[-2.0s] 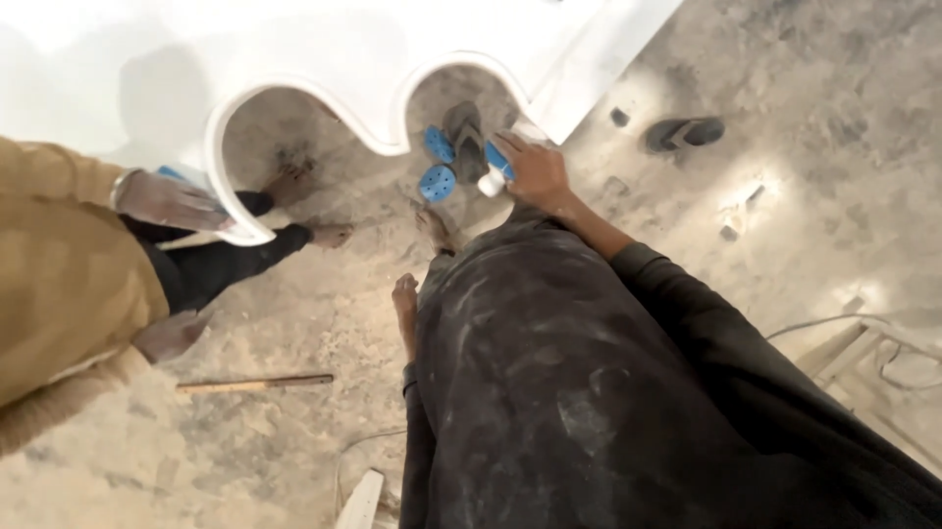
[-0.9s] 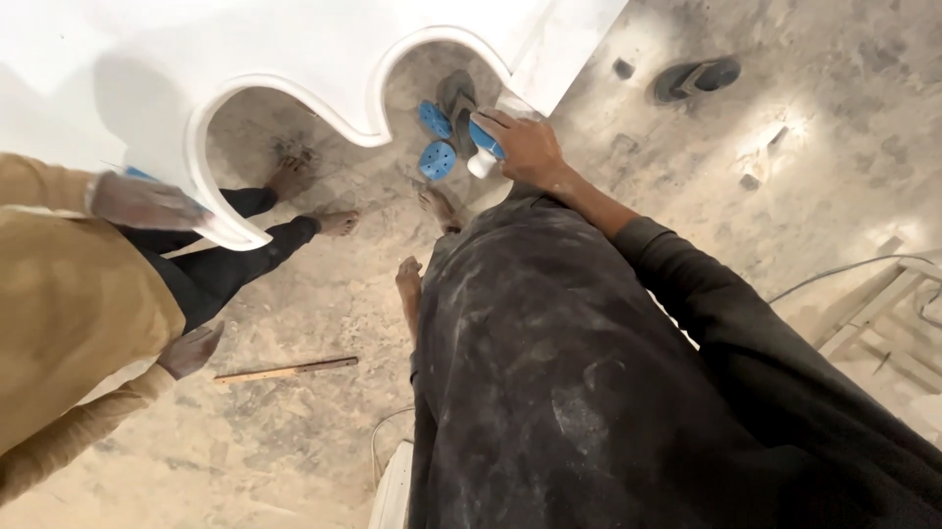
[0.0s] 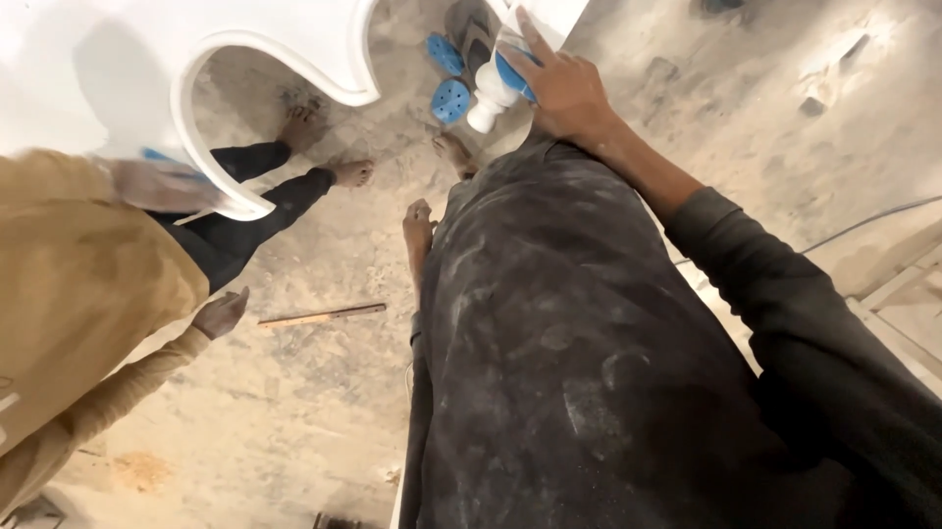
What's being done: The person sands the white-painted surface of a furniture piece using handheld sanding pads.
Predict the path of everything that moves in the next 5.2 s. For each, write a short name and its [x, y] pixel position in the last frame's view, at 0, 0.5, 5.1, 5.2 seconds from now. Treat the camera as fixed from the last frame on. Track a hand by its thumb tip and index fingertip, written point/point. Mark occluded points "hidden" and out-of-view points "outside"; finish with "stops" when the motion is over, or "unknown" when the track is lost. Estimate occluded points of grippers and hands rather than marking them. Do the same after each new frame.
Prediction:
blue handheld sanding pad: [515, 75] [511, 66] hidden outside
left hand: [426, 205]/[425, 198] [421, 212]/[419, 206] [458, 78]/[449, 65] [458, 82]/[450, 68]

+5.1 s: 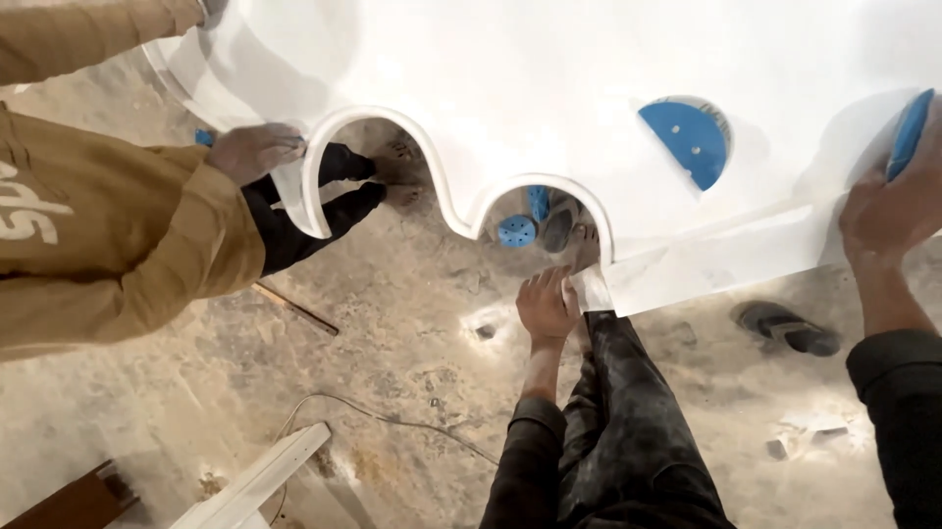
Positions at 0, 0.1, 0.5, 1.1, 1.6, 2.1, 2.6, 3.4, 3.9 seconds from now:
blue handheld sanding pad: hidden [906, 140] [889, 145] [886, 140] [871, 145] [868, 112] outside outside outside
left hand: [568, 280]/[568, 265] [566, 282]/[567, 266] [560, 282]/[562, 270] [558, 284]/[562, 272] [501, 280]/[505, 277] [506, 285]/[511, 285] [503, 280]/[510, 275] [496, 290]/[505, 288] [499, 293]/[510, 292]

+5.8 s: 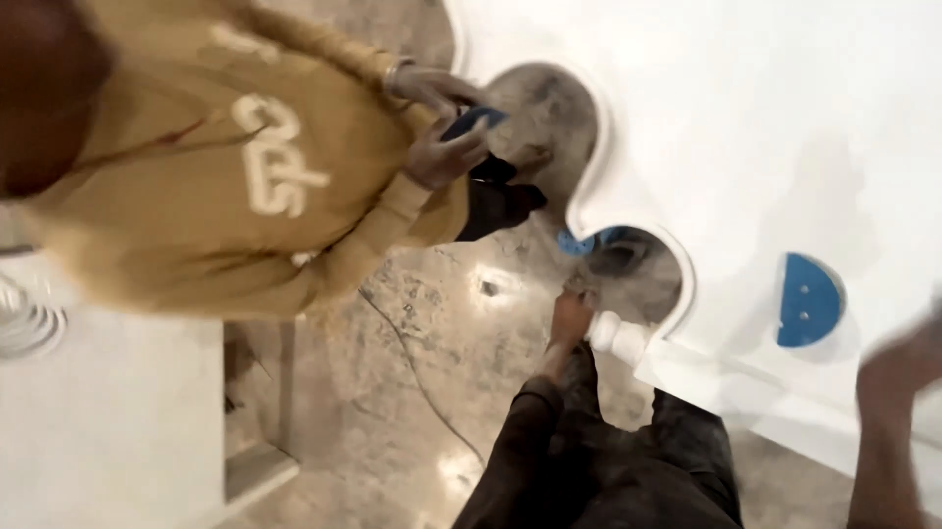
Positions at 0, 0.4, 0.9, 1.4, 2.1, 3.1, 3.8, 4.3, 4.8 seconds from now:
blue handheld sanding pad: hidden [859, 501] [876, 436] [810, 431] [721, 384] [601, 380] [600, 365] [631, 360] [678, 352]
left hand: [591, 289]/[590, 281] [609, 290]/[603, 290] [597, 297]/[591, 301] [594, 304]/[581, 312] [678, 383]/[689, 330] [611, 390]/[602, 357] [605, 362]/[619, 346] [641, 328]/[629, 303] [683, 374]/[691, 335]
right hand: [920, 312]/[912, 292] outside [862, 437]/[904, 443] [807, 430]/[833, 420] [692, 397]/[720, 353] [671, 353]/[690, 319] [695, 288]/[729, 282] unknown

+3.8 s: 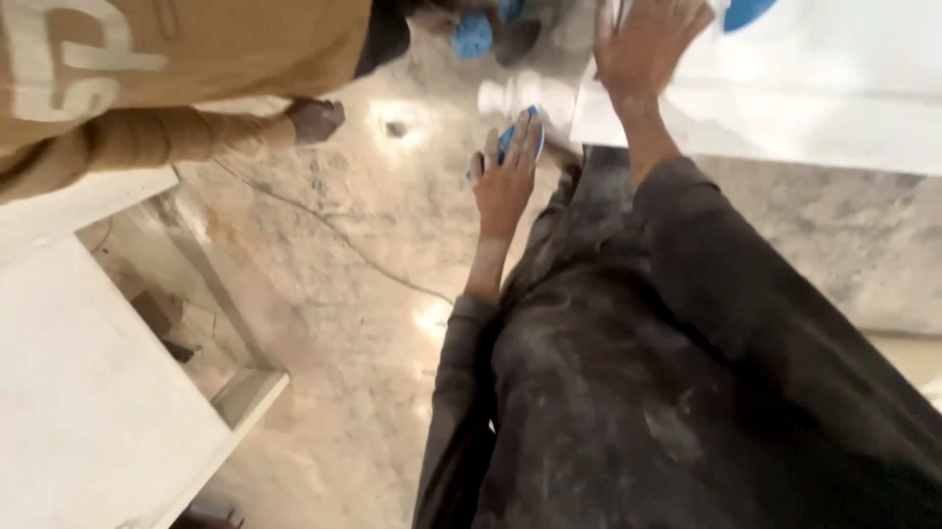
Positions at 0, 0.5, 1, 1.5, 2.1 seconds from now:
blue handheld sanding pad: [518, 140] [549, 109] [602, 56] [553, 34] [542, 96]
left hand: [523, 136]/[532, 106] [554, 81]/[533, 52] [613, 84]/[614, 23] [551, 60]/[555, 7] [544, 116]/[544, 71]

